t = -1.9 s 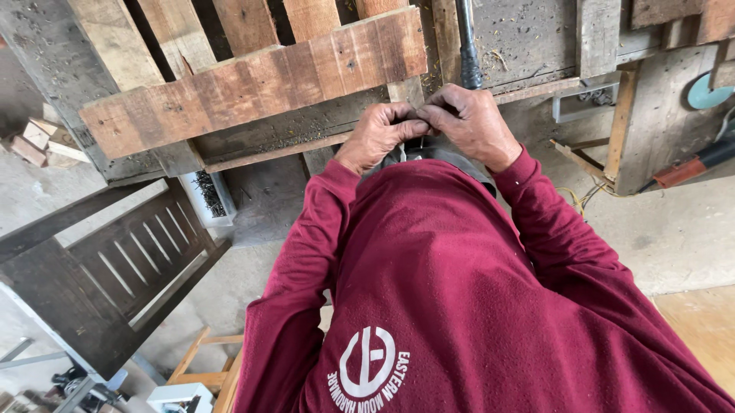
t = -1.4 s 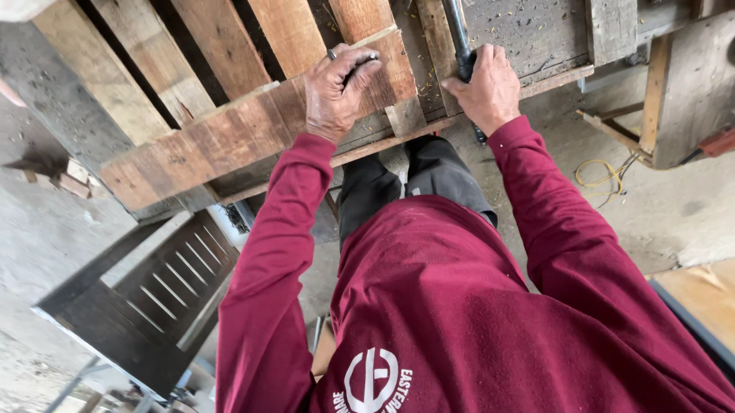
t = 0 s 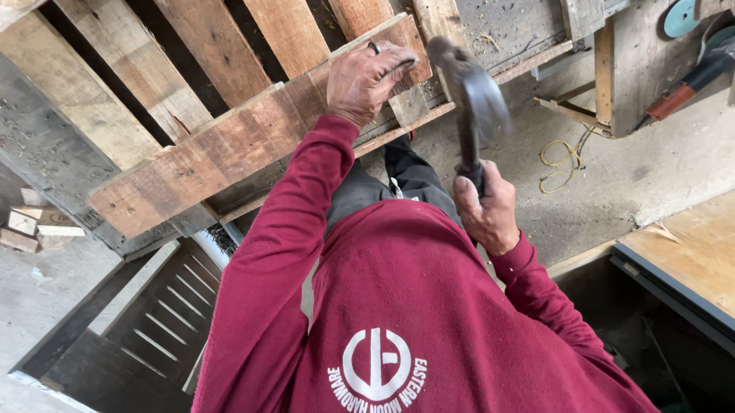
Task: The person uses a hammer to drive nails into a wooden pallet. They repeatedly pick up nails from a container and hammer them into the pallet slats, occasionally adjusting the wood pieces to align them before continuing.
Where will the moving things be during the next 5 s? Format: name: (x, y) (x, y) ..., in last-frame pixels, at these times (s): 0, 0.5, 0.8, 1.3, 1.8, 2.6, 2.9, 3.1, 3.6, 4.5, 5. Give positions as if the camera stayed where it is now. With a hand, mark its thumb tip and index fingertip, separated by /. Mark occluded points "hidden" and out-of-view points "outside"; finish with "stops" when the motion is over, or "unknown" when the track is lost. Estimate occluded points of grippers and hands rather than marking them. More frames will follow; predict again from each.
claw hammer with black grip: (469, 132) (675, 228) (585, 87) (672, 119) (665, 126) (467, 123) (487, 127) (466, 118) (452, 118) (413, 113) (418, 104)
steel nail: hidden hidden hidden hidden hidden (376, 52) (382, 81) (380, 75) (393, 49) hidden hidden
left hand: (409, 66)/(415, 56) (368, 44)/(374, 22) (360, 31)/(365, 20) (352, 29)/(354, 18) (344, 35)/(345, 17) (372, 59)/(373, 36) (386, 82)/(383, 65) (389, 78)/(383, 65) (402, 61)/(396, 44) (329, 38)/(327, 48) (332, 38)/(329, 45)
right hand: (459, 177)/(463, 171) (569, 221)/(553, 189) (546, 156)/(527, 143) (612, 147)/(576, 153) (599, 136)/(580, 134) (463, 152)/(465, 160) (471, 163)/(475, 167) (464, 157)/(470, 161) (467, 155)/(471, 159) (477, 138)/(488, 134) (469, 140)/(468, 141)

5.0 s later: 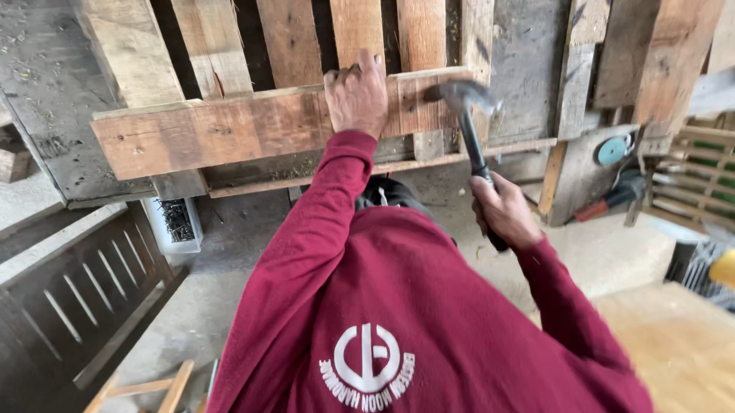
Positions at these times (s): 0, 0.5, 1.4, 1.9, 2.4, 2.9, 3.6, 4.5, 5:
claw hammer with black grip: (471, 140) (466, 146) (304, 282) (227, 267) (169, 280) stops
handful of steel nails: hidden hidden hidden hidden hidden hidden (179, 275) (169, 277) (159, 285)
left hand: (380, 63)/(373, 68) (384, 67)/(373, 66) (295, 284)/(293, 280) (197, 288)/(193, 288) (174, 268)/(171, 265) (181, 263)/(180, 259) (170, 277)/(173, 272) (160, 278)/(161, 274) (151, 288)/(156, 286)
right hand: (483, 186)/(479, 186) (469, 191)/(469, 198) (355, 277)/(362, 264) (269, 272)/(270, 257) (180, 267)/(180, 264) (171, 255)/(172, 251) (152, 244)/(150, 243) (147, 274)/(150, 273) (168, 248)/(167, 243)

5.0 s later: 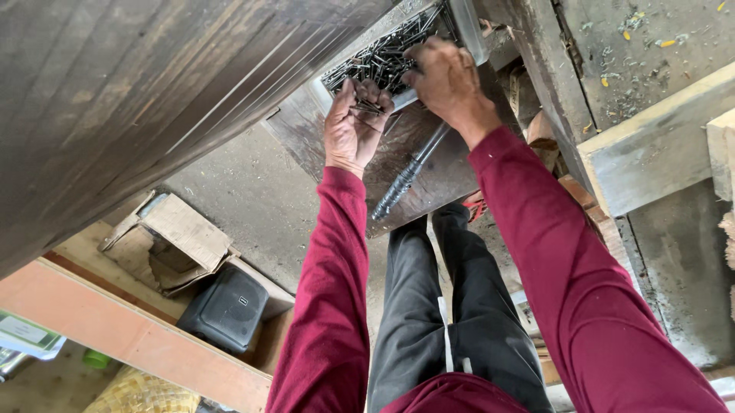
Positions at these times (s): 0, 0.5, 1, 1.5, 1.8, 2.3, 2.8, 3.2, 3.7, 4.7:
claw hammer with black grip: (421, 157) (421, 157) (421, 157) (421, 157) (421, 157) (425, 128) (460, 155) (571, 382) (674, 391) (648, 373)
handful of steel nails: (367, 107) (366, 106) (372, 105) (389, 99) (370, 99) (372, 104) (466, 152) outside outside outside
left hand: (348, 85)/(357, 95) (351, 80)/(367, 67) (355, 76)/(375, 73) (376, 75)/(380, 67) (353, 79)/(362, 76) (344, 83)/(362, 93) (466, 130)/(475, 127) outside outside outside
right hand: (410, 68)/(411, 55) (417, 63)/(420, 68) (414, 54)/(412, 56) (407, 79)/(406, 72) (396, 62)/(399, 54) (396, 152)/(415, 142) (426, 187)/(451, 169) (532, 381)/(535, 355) (598, 374)/(597, 364) (566, 340)/(571, 326)

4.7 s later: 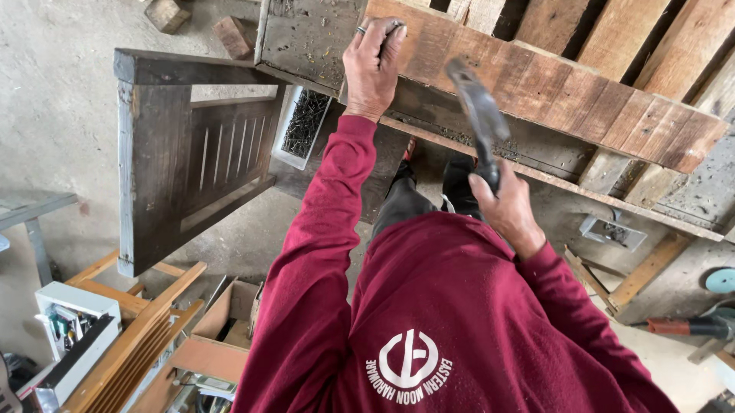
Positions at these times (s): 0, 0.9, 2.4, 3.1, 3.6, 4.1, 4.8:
claw hammer with black grip: (483, 143) (479, 93) (438, 129) (458, 117) (483, 77) (504, 20) outside
steel nail: (397, 24) (394, 11) hidden (381, 26) hidden hidden hidden
left hand: (396, 27)/(391, 23) (397, 17)/(392, 10) (396, 28)/(380, 32) (389, 30)/(383, 28) outside outside outside
right hand: (477, 179)/(490, 172) (468, 142)/(481, 135) (484, 152)/(499, 135) (480, 157)/(492, 143) (502, 123)/(509, 131) (534, 69)/(532, 74) outside

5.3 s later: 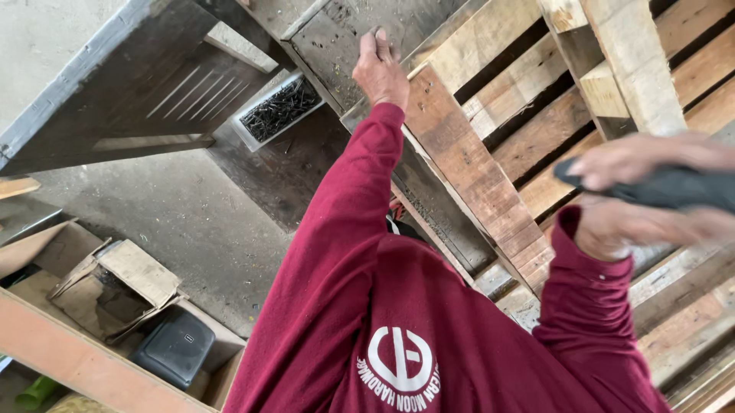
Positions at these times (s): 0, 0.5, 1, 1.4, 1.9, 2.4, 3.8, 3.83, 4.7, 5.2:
claw hammer with black grip: (695, 189) (689, 193) (491, 183) (451, 194) (442, 213) (558, 340) (576, 246) (579, 270) (450, 186) (468, 184)
handful of steel nails: hidden hidden (367, 48) (374, 113) (376, 75) (378, 40) (373, 49) (368, 52) (370, 103) hidden
steel nail: hidden hidden hidden hidden hidden hidden hidden hidden (391, 92) (412, 104)
left hand: (378, 32)/(381, 30) (373, 43)/(364, 32) (365, 32)/(368, 28) (374, 88)/(374, 89) (422, 128)/(425, 117) (392, 45)/(390, 34) (369, 21)/(371, 24) (364, 18)/(366, 22) (392, 101)/(389, 90) (412, 108)/(409, 99)
right hand: (661, 193)/(619, 152) (619, 212)/(590, 176) (458, 224)/(460, 220) (425, 238)/(425, 241) (415, 248)/(411, 248) (477, 317)/(480, 289) (491, 261)/(487, 238) (496, 275)/(490, 247) (438, 235)/(439, 238) (455, 232)/(451, 228)

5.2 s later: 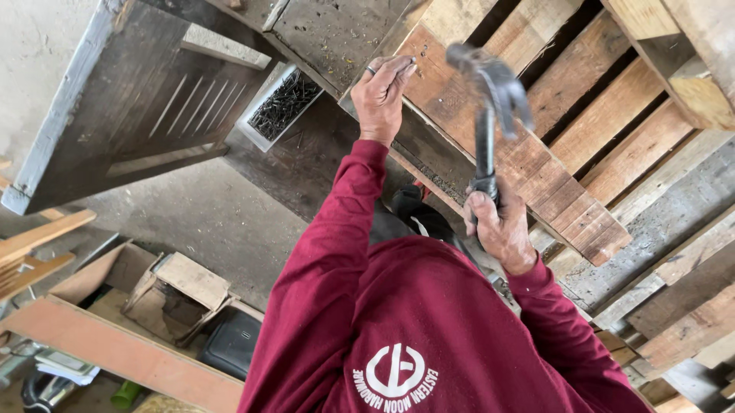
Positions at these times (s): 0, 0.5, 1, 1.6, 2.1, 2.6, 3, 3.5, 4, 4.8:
claw hammer with black grip: (485, 140) (648, 152) (716, 220) (722, 237) (502, 159) (510, 243) (546, 288) (571, 279) (596, 266) outside
handful of steel nails: hidden hidden hidden hidden (361, 97) (439, 133) (561, 195) hidden hidden (579, 115)
steel nail: hidden hidden hidden hidden hidden hidden hidden (599, 200) (595, 196) (585, 189)
left hand: (412, 67)/(407, 57) (396, 98)/(363, 47) (417, 109)/(373, 63) (373, 100)/(365, 85) (352, 83)/(356, 60) (437, 111)/(456, 98) (571, 175)/(575, 177) (605, 211)/(605, 202) (602, 203)/(605, 192) (582, 112)/(595, 107)
right hand: (476, 195)/(473, 191) (551, 216)/(544, 171) (642, 228)/(612, 172) (546, 200)/(516, 176) (464, 198)/(465, 189) (476, 268)/(470, 267) (513, 311)/(504, 309) (541, 307)/(530, 307) (567, 304)/(558, 302) (614, 315)/(605, 302)

